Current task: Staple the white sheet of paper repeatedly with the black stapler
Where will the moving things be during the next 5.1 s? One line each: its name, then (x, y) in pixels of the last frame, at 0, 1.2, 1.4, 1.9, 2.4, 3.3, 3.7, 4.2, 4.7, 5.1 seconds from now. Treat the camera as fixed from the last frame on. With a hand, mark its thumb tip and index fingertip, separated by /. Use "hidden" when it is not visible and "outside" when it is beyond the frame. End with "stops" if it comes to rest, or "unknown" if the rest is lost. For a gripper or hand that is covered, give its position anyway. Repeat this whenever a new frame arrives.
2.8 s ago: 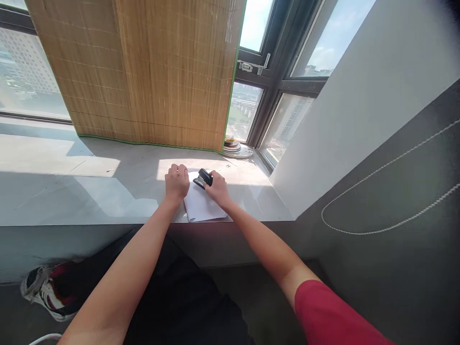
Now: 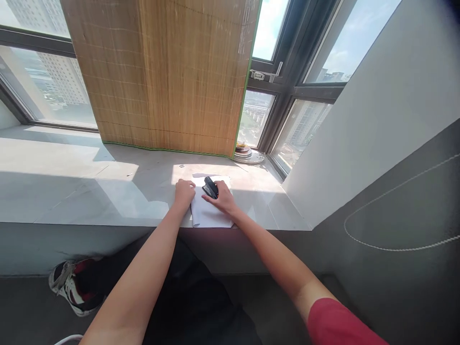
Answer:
black stapler: (211, 188) (211, 193) (211, 194) (212, 190) (210, 187) (208, 197) stops
left hand: (191, 189)/(196, 187) (180, 172)/(185, 178) (179, 172)/(185, 180) (178, 170)/(188, 176) (195, 178)/(198, 179) (216, 188)/(211, 191) (199, 172)/(203, 182) (185, 168)/(187, 164) (182, 178)/(187, 176) (191, 178)/(190, 177)
right hand: (208, 192)/(212, 186) (228, 187)/(233, 195) (226, 188)/(230, 196) (213, 193)/(214, 189) (217, 191)/(208, 190) (212, 192)/(207, 188) (232, 171)/(231, 174) (241, 175)/(240, 173) (240, 178)/(238, 176) (216, 184)/(216, 185)

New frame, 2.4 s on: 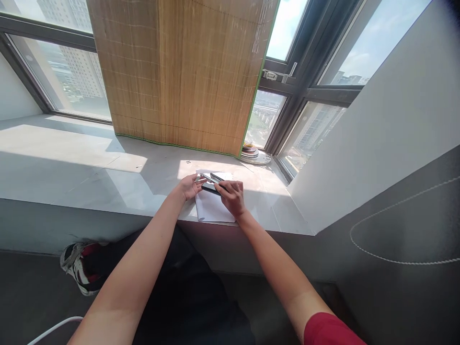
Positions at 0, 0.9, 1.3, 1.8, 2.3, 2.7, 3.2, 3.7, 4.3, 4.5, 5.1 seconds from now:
black stapler: (215, 184) (212, 193) (214, 193) (214, 193) (214, 193) (214, 193) (213, 188) (213, 188) stops
left hand: (200, 174)/(203, 175) (221, 184)/(215, 187) (205, 168)/(208, 179) (192, 163)/(193, 160) (188, 173)/(192, 172) (196, 174)/(196, 172) (194, 175)/(196, 175) (197, 182)/(201, 183) (200, 189)/(203, 181) (199, 190)/(203, 184) (198, 187)/(198, 186)
right hand: (222, 188)/(212, 186) (216, 188)/(212, 184) (238, 170)/(236, 173) (246, 175)/(245, 173) (245, 178)/(243, 176) (220, 181)/(220, 182) (212, 192)/(209, 182) stops

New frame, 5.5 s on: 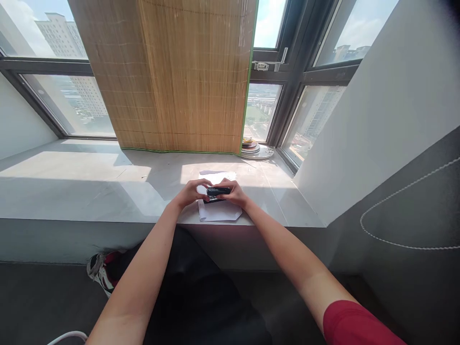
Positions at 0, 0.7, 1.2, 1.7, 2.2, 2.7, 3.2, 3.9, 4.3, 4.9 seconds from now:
black stapler: (217, 194) (258, 186) (248, 185) (243, 184) (243, 185) (242, 186) stops
left hand: (210, 199)/(212, 187) (221, 197)/(220, 189) (229, 202)/(231, 191) (235, 206)/(237, 192) (235, 208)/(231, 190) (236, 209)/(235, 194) stops
right hand: (215, 197)/(212, 187) (253, 185)/(253, 178) (243, 187)/(238, 180) (241, 185)/(234, 176) (240, 185)/(234, 176) (240, 185)/(233, 177) (239, 185)/(231, 177) stops

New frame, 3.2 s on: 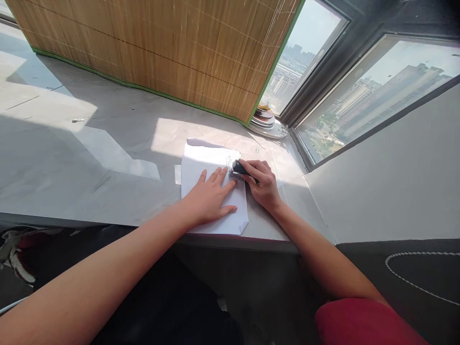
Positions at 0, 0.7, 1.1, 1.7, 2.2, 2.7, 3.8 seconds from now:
black stapler: (242, 171) (241, 171) (240, 171) (241, 170) (254, 165) (265, 155) (258, 179)
left hand: (236, 207)/(237, 183) (236, 207)/(236, 182) (236, 207)/(235, 182) (234, 206)/(234, 182) (233, 200)/(230, 177) (225, 180)/(228, 170) (176, 147)/(184, 147)
right hand: (244, 173)/(236, 159) (244, 173)/(234, 161) (244, 173)/(232, 162) (245, 173)/(233, 162) (255, 169)/(253, 150) (263, 160)/(271, 139) (269, 156)/(266, 148)

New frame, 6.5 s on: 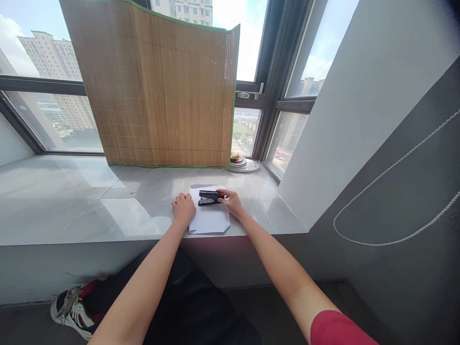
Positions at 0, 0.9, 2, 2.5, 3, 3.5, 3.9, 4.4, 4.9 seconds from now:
small strip of staples: hidden hidden hidden hidden hidden (218, 188) (234, 184) stops
left hand: (191, 203)/(190, 201) (181, 199)/(187, 197) (184, 191)/(190, 192) (189, 195)/(189, 191) (200, 190)/(199, 189) (198, 185)/(200, 190) (187, 187)/(191, 187) (185, 189)/(187, 186) (197, 197)/(199, 195)
right hand: (219, 201)/(215, 193) (225, 196)/(231, 202) (217, 199)/(211, 195) (216, 198)/(215, 194) (214, 198)/(215, 197) (221, 190)/(218, 192) (237, 186)/(234, 186) (236, 189)/(234, 182) (214, 198)/(212, 194)

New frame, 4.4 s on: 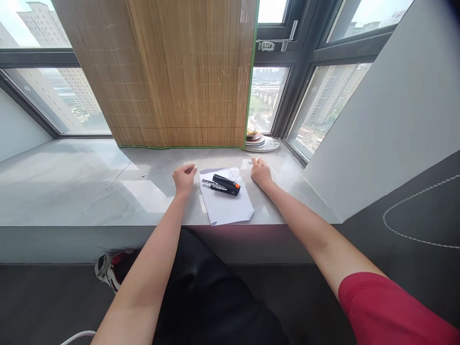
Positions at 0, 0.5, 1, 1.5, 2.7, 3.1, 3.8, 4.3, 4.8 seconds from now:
black stapler: (224, 185) (225, 186) (226, 181) (225, 185) (234, 180) (229, 189) (267, 176) (257, 179) (250, 180)
left hand: (195, 170)/(197, 167) (209, 179)/(211, 177) (206, 176)/(207, 179) (212, 183)/(214, 185) (217, 186)/(217, 186) (224, 193)/(219, 186) (228, 192)/(228, 188) (235, 201)/(239, 191) (243, 204)/(243, 191)
right hand: (252, 169)/(250, 161) (228, 181)/(226, 176) (228, 186)/(223, 176) (227, 189)/(223, 179) (236, 185)/(232, 174) (234, 194)/(226, 183) (264, 179)/(261, 169) (254, 183)/(250, 173) (250, 181)/(241, 172)

